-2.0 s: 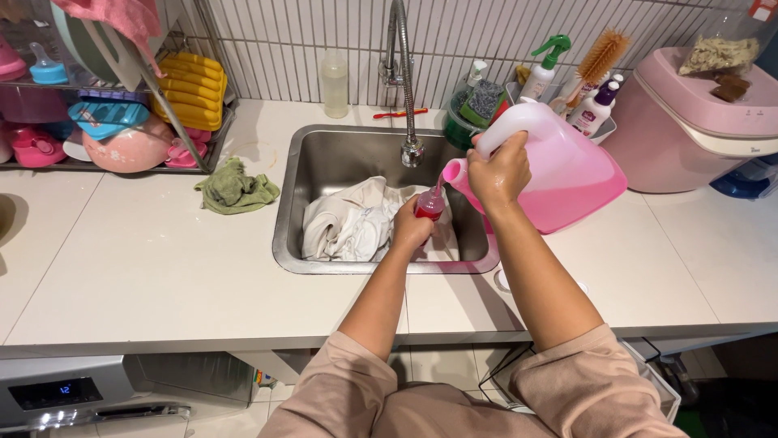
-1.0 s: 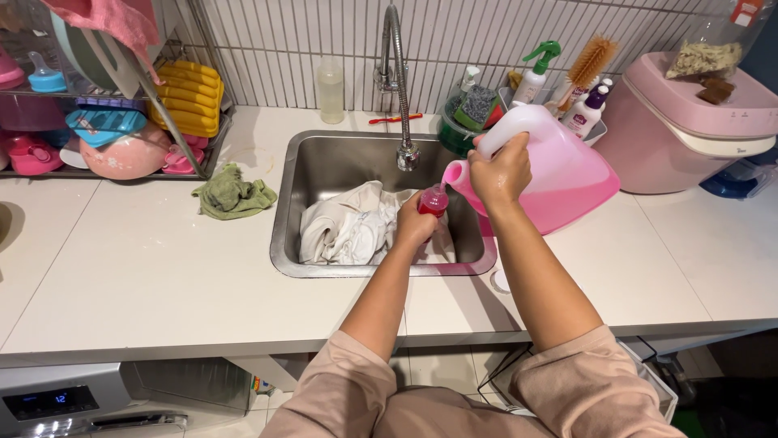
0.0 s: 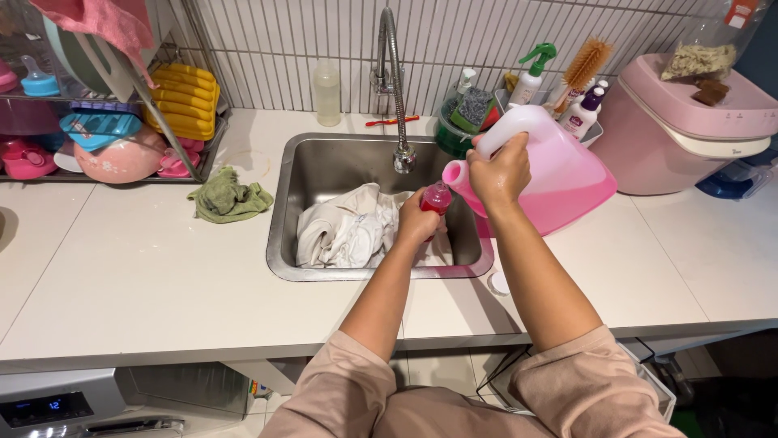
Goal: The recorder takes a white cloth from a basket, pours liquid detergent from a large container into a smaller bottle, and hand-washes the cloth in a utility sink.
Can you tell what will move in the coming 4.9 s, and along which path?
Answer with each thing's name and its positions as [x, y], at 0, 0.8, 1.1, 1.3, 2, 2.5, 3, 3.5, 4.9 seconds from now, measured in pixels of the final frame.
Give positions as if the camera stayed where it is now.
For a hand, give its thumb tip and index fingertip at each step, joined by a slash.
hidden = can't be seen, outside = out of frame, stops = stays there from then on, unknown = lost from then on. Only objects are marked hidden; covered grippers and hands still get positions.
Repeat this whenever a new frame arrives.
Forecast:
large pink detergent jug: [548, 173] [578, 154] [608, 145] [620, 153] [643, 159] stops
small bottle with red label: [435, 201] [503, 152] [556, 133] [568, 144] [522, 219] [528, 228] [533, 227] [533, 227] [546, 213]
small white flip-top cap: [573, 280] [573, 280] [573, 280] [573, 280] [561, 261] [547, 265] [560, 206] [546, 203] [555, 198]
wide white jug cap: [500, 282] [500, 282] [500, 282] [500, 282] [500, 282] [500, 282] [500, 282] [500, 282] [548, 246]
left hand: [438, 221]/[440, 193] [510, 174]/[509, 137] [564, 154]/[569, 116] [578, 163]/[583, 127] [533, 237]/[534, 204] [534, 255]/[520, 206] [547, 248]/[536, 204] [546, 241]/[537, 217] [510, 215]/[528, 190]
right hand: [471, 150]/[500, 140] [565, 104]/[591, 88] [635, 75]/[648, 71] [666, 77]/[674, 83] [558, 263]/[573, 246] [542, 274]/[546, 260] [566, 216]/[566, 193] [542, 202]/[565, 209] [553, 260]/[560, 237]

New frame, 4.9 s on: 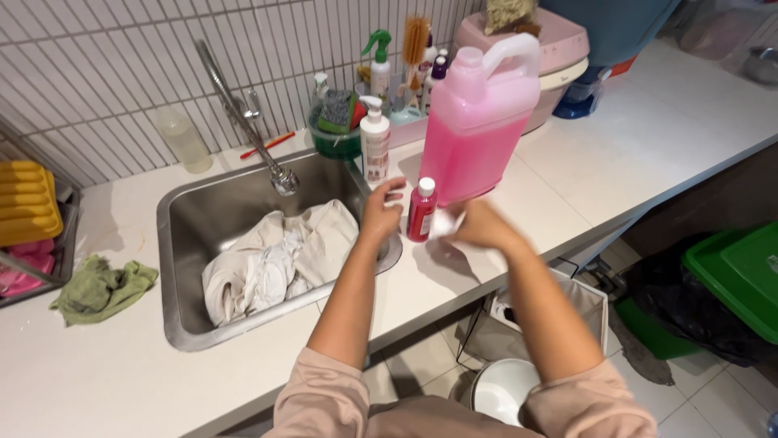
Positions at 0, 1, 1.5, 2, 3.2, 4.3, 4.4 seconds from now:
large pink detergent jug: [478, 124] [515, 109] [556, 117] [563, 120] [567, 120] [588, 125] [589, 140]
wide white jug cap: [445, 224] [500, 40] [547, 49] [558, 48] [554, 51] [550, 71] [550, 80]
left hand: [400, 209]/[406, 180] [522, 114]/[480, 55] [561, 122]/[525, 56] [562, 120]/[528, 62] [572, 119]/[532, 59] [572, 135]/[538, 74] [576, 153]/[533, 93]
right hand: [444, 240]/[445, 216] [496, 10]/[528, 24] [547, 63]/[548, 31] [578, 55]/[553, 45] [579, 46]/[563, 36] [589, 96]/[599, 54] [590, 113]/[605, 71]

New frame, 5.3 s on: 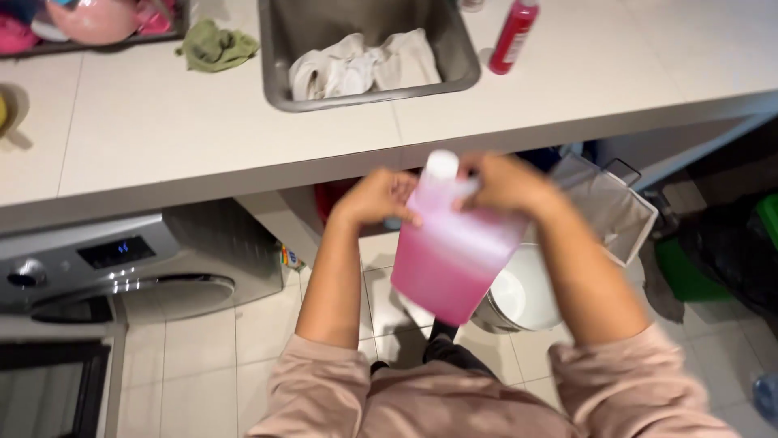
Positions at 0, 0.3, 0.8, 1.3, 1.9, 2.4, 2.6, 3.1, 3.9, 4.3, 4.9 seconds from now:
large pink detergent jug: [455, 247] [411, 278] [420, 248] [424, 193] [431, 196] [431, 196] [431, 196] hidden hidden hidden hidden
small bottle with red label: [513, 36] [513, 36] [513, 36] [513, 36] [513, 36] [513, 25] [495, 5] [356, 39] [338, 34] [350, 48] [355, 61]
small white flip-top cap: outside outside outside outside outside outside outside outside outside outside [329, 2]
wide white jug cap: [441, 164] [411, 246] [422, 223] hidden hidden hidden hidden hidden hidden hidden hidden
left hand: [419, 224]/[425, 193] [400, 272]/[390, 257] [421, 265]/[418, 261] [424, 242]/[421, 239] [424, 177]/[420, 166] [458, 71]/[456, 53] [460, 27]/[454, 13] [369, 8]/[360, 2] [344, 1]/outside [341, 5]/[340, 9] [336, 8]/[336, 19]
right hand: [459, 212]/[463, 183] [417, 270]/[423, 249] [419, 241]/[426, 232] [421, 212]/[418, 198] [430, 165]/[425, 154] [495, 38]/[545, 20] [481, 5]/outside [377, 13]/[381, 1] outside outside outside/[342, 0]

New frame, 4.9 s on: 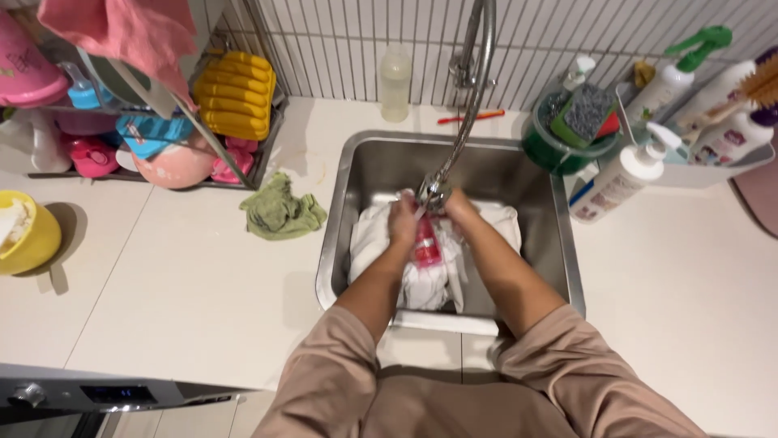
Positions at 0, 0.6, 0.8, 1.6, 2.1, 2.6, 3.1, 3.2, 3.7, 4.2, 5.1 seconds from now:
small bottle with red label: [423, 237] [413, 244] [412, 245] [498, 241] [468, 277] [451, 229] [474, 224] [469, 228] [472, 226] [478, 235] [477, 242]
small white flip-top cap: [408, 196] [384, 206] [388, 204] [453, 245] [445, 239] [438, 233] [432, 228] [427, 232] [429, 227] [436, 234] [469, 218]
white cloth: [428, 265] [428, 265] [428, 265] [422, 274] [420, 263] [413, 254] [420, 263] [417, 263] [422, 265] [421, 267] [429, 265]
left hand: [415, 196]/[413, 200] [400, 198]/[398, 202] [397, 198]/[401, 203] [415, 255]/[407, 243] [422, 280]/[402, 222] [401, 229]/[398, 199] [422, 270]/[394, 254] [422, 262]/[390, 237] [411, 267]/[391, 231] [406, 262]/[396, 240] [426, 268]/[409, 231]
right hand: [430, 181]/[424, 188] [417, 222]/[408, 221] [399, 241]/[404, 241] [468, 260]/[473, 231] [459, 291]/[463, 283] [429, 234]/[434, 216] [460, 225]/[461, 205] [458, 230]/[457, 209] [438, 246]/[462, 208] [450, 244]/[466, 217] [467, 260]/[472, 231]

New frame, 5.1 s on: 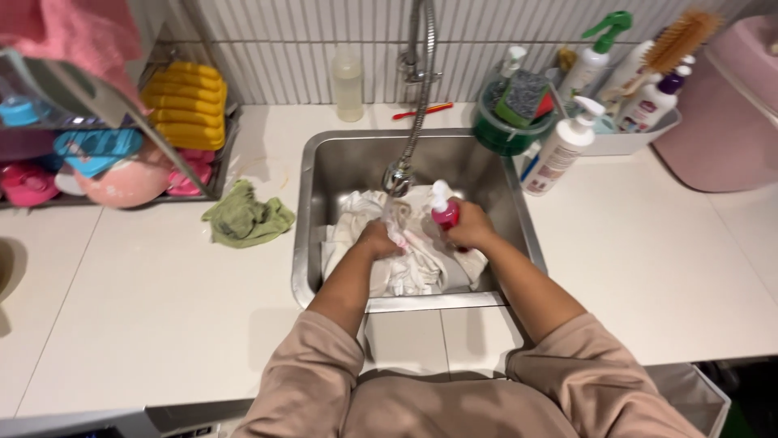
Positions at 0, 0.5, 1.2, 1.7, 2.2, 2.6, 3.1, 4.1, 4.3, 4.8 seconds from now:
small bottle with red label: [450, 219] [578, 155] [583, 145] stops
small white flip-top cap: [440, 197] [602, 129] [610, 119] stops
white cloth: [407, 249] [410, 222] [416, 222] [412, 218] [415, 221] [415, 223] [415, 221] [417, 225] [413, 219] [415, 225]
left hand: [404, 255]/[382, 222] [493, 210]/[484, 194] [397, 225]/[370, 212] [388, 170]/[394, 183] [386, 180]/[395, 184] [401, 181]/[404, 188] [386, 177]/[385, 184] [390, 177]/[386, 183] [392, 191]/[398, 200] [371, 186]/[381, 186]
right hand: [443, 238]/[444, 210] [535, 168]/[577, 153] [398, 215]/[408, 187] [396, 183]/[410, 179] [397, 183]/[405, 189] [410, 185]/[410, 189] [393, 186]/[408, 178] [409, 186]/[414, 194] [404, 185]/[409, 191] [425, 186]/[420, 182]

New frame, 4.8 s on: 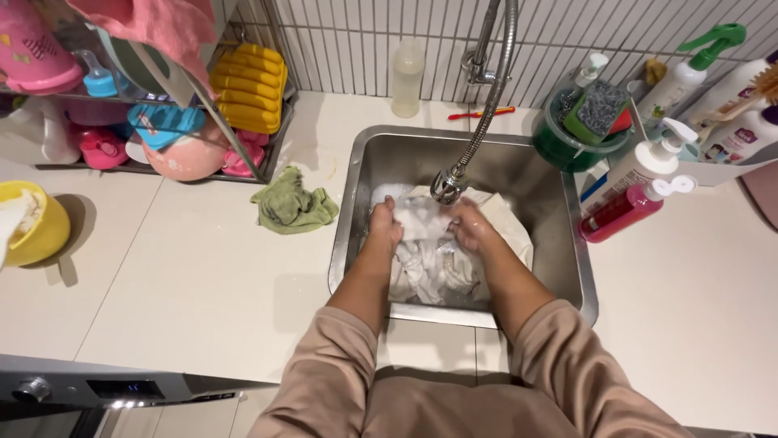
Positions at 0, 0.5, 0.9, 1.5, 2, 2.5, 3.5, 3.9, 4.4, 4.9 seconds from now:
left hand: [392, 197]/[401, 198] [410, 191]/[403, 194] [411, 192]/[412, 192] [407, 209]/[412, 215] [411, 195]/[418, 198] [409, 201]/[398, 208] [413, 205]/[432, 217] [417, 209]/[418, 218] [390, 194]/[396, 215] [401, 200]/[413, 201]
right hand: [445, 208]/[441, 202] [422, 213]/[423, 206] [452, 203]/[460, 200] [417, 206]/[423, 216] [439, 210]/[434, 209] [433, 220]/[438, 216] [417, 239]/[421, 228] [444, 189]/[446, 201] [424, 214]/[425, 201] [438, 192]/[440, 205]

